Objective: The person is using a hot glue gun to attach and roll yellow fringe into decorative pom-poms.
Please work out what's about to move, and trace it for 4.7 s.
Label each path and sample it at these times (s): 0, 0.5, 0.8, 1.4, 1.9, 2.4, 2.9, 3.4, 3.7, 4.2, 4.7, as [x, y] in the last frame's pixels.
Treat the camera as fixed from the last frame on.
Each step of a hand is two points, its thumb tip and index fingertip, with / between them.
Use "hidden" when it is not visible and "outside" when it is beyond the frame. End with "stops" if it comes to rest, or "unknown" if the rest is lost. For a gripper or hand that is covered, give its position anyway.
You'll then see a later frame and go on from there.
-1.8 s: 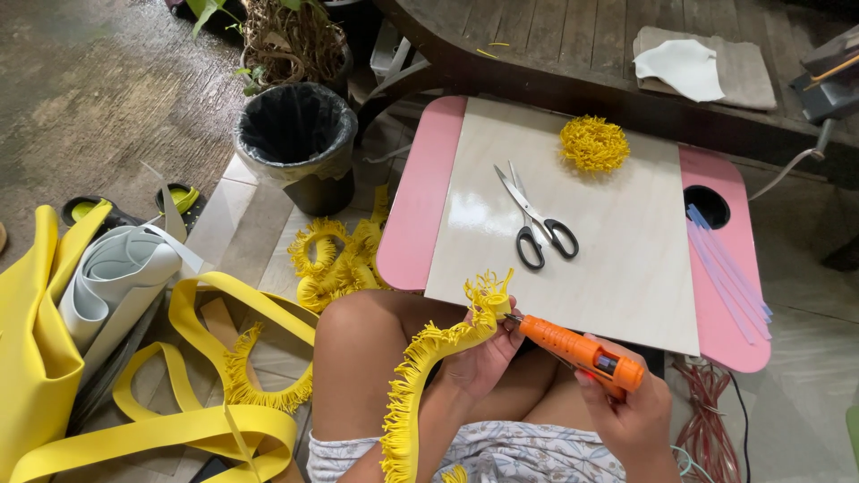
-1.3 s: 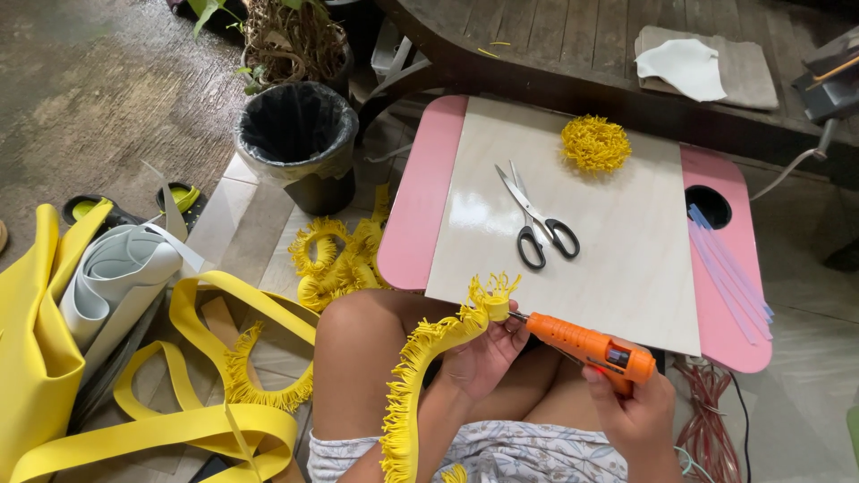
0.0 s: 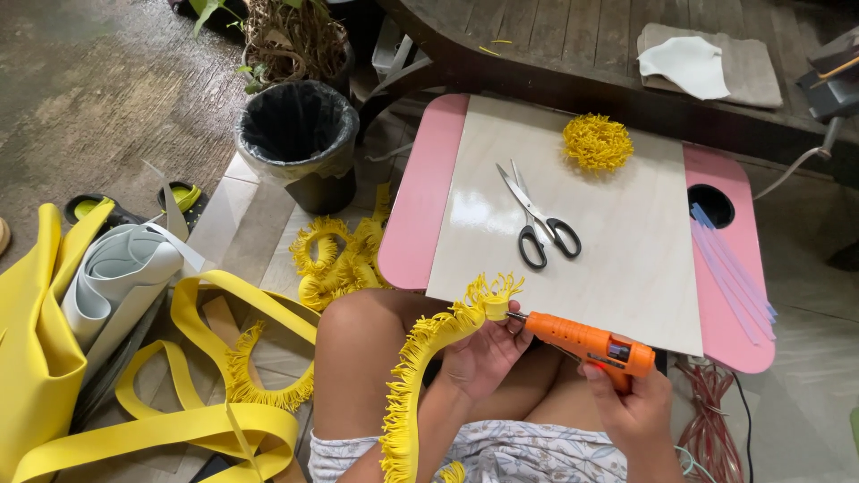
orange hot glue gun: [599, 347] [599, 348] [600, 348] [600, 350] [720, 315] [663, 290] [678, 289] stops
yellow fringed foam strip: [431, 337] [431, 337] [431, 337] [432, 337] [430, 325] [416, 332] [598, 347] [598, 297] [584, 295] [578, 295] [572, 295]
left hand: [474, 318]/[501, 296] [481, 320]/[500, 298] [483, 321]/[499, 296] [485, 320]/[499, 298] [466, 313]/[484, 287] [454, 310]/[467, 278] [575, 308]/[567, 294] [572, 286]/[550, 291] [560, 282]/[539, 293] [556, 288]/[535, 301] [551, 290]/[530, 305]
right hand: [589, 372]/[605, 344] [591, 374]/[601, 345] [594, 374]/[605, 351] [593, 377]/[606, 351] [698, 347]/[734, 325] [657, 307]/[680, 320] [672, 371]/[610, 300] [587, 299]/[596, 293] [577, 295]/[584, 288] [567, 299]/[567, 286] [566, 299]/[566, 297]

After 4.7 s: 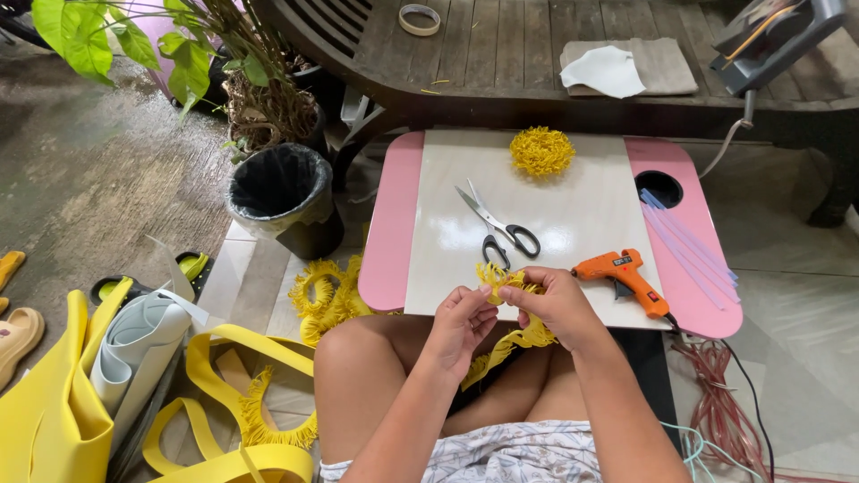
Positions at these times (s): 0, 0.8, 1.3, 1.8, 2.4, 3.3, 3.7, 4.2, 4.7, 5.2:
yellow fringed foam strip: [507, 288] [516, 291] [512, 301] [508, 306] [502, 333] [501, 344] [510, 335] [509, 335] [508, 380] [512, 346]
left hand: [489, 287]/[475, 305] [505, 306]/[496, 277] [499, 322]/[498, 290] [491, 323]/[488, 297] [494, 347]/[486, 318] [484, 363]/[474, 327] [483, 352]/[481, 320] [484, 353]/[484, 319] [474, 393]/[464, 345] [483, 352]/[475, 341]
right hand: [501, 293]/[503, 291] [513, 292]/[516, 290] [508, 307]/[516, 293] [509, 310]/[511, 298] [507, 336]/[513, 316] [515, 386]/[533, 322] [522, 355]/[534, 304] [519, 355]/[532, 300] [527, 398]/[535, 343] [513, 369]/[521, 316]

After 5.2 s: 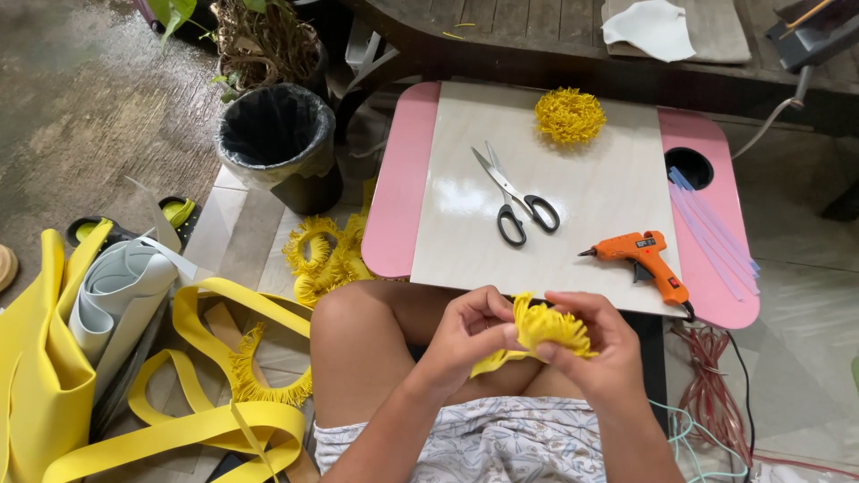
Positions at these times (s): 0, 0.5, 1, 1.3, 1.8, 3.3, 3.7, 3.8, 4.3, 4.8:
yellow fringed foam strip: [544, 330] [535, 315] [532, 318] [536, 303] [536, 302] [539, 304] [539, 305] [539, 301] [549, 297] [564, 295]
left hand: [513, 335]/[504, 322] [507, 319]/[501, 316] [512, 333]/[499, 311] [506, 311]/[502, 313] [507, 310]/[502, 311] [508, 313]/[508, 295] [524, 317]/[513, 315] [524, 314]/[510, 322] [538, 311]/[534, 319] [551, 306]/[543, 311]
right hand: [539, 353]/[553, 298] [534, 333]/[542, 286] [539, 349]/[561, 286] [546, 331]/[556, 281] [542, 331]/[547, 284] [549, 310]/[532, 307] [543, 309]/[529, 309] [540, 309]/[524, 306] [543, 308]/[540, 296] [553, 309]/[552, 294]

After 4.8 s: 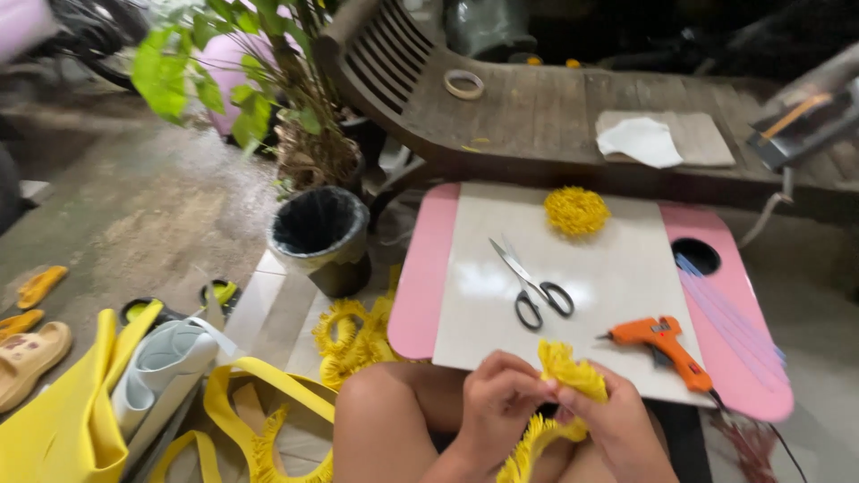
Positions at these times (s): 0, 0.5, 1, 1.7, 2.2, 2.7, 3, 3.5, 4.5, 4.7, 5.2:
orange hot glue gun: [659, 337] [659, 337] [659, 337] [652, 338] [671, 337] [601, 397] [593, 397] stops
yellow fringed foam strip: [569, 380] [567, 400] [564, 414] [391, 411] [455, 389] [465, 405] stops
left hand: [555, 390]/[548, 394] [546, 413]/[531, 389] [552, 428]/[546, 388] [398, 371]/[409, 349] [464, 364]/[477, 346] [473, 369]/[486, 352] [480, 369]/[489, 350] [488, 361]/[494, 338] [487, 376]/[489, 345] stops
right hand: [562, 395]/[560, 380] [569, 420]/[575, 392] [578, 436]/[568, 387] [671, 374]/[684, 353] [665, 385]/[679, 348] [597, 426]/[593, 394] [589, 424]/[589, 404] [589, 430]/[591, 412] [598, 429]/[598, 416] [597, 427]/[598, 415] [596, 429]/[601, 425]

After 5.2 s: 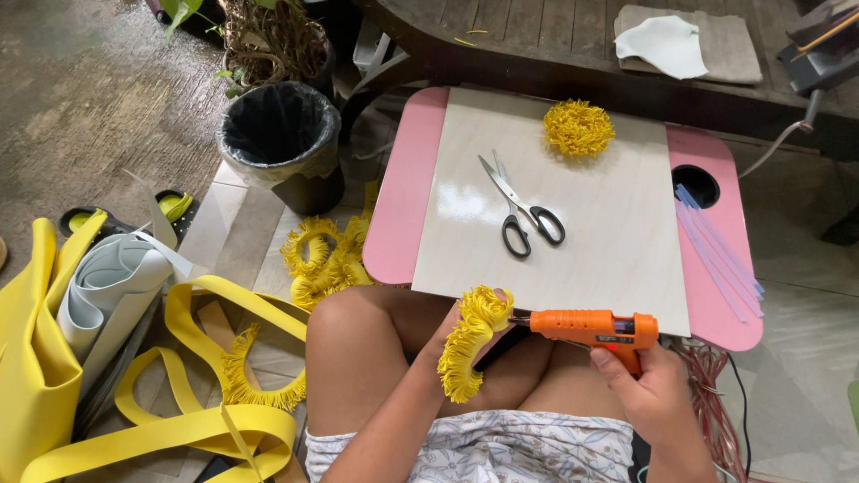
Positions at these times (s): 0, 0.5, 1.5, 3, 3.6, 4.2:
orange hot glue gun: [600, 329] [594, 336] [661, 258] stops
yellow fringed foam strip: [468, 333] [468, 329] [523, 321] [535, 308] stops
left hand: [498, 309]/[503, 270] [500, 309]/[506, 270] [528, 323]/[526, 283] [520, 313]/[523, 304] [525, 311]/[521, 285] [519, 313]/[518, 276]
right hand: [599, 357]/[603, 352] [597, 361]/[604, 322] [599, 329]/[624, 287] [537, 317]/[552, 310] [539, 311]/[554, 305] [531, 326]/[535, 289]

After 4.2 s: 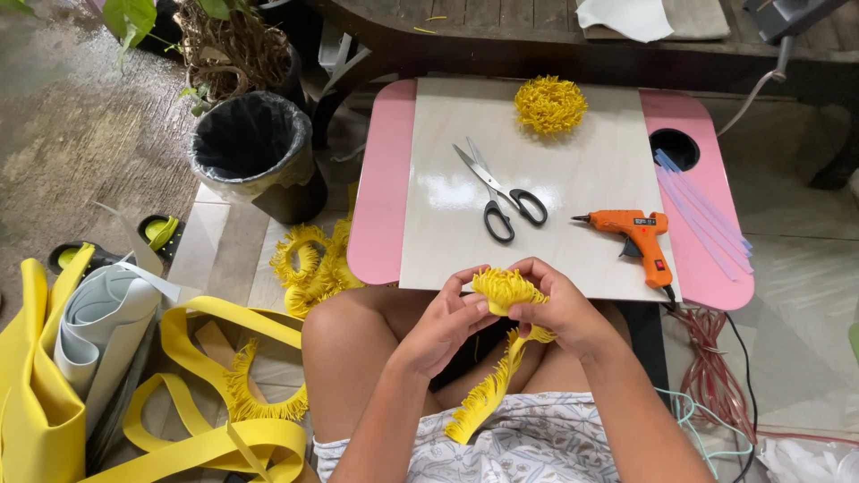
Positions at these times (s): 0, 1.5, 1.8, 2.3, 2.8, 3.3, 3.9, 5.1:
yellow fringed foam strip: [506, 295] [506, 333] [509, 336] [518, 350] [518, 406] [525, 320] [519, 348] [504, 377]
left hand: [486, 304]/[486, 265] [491, 341]/[516, 320] [493, 346]/[513, 324] [501, 353]/[516, 337] [503, 406]/[494, 392] [526, 320]/[525, 321] [513, 347]/[515, 336] [485, 378]/[494, 377]
right hand: [503, 314]/[506, 276] [547, 355]/[519, 313] [542, 355]/[538, 338] [562, 369]/[550, 348] [524, 405]/[509, 379] [514, 331]/[533, 302] [522, 345]/[520, 321] [529, 376]/[518, 369]

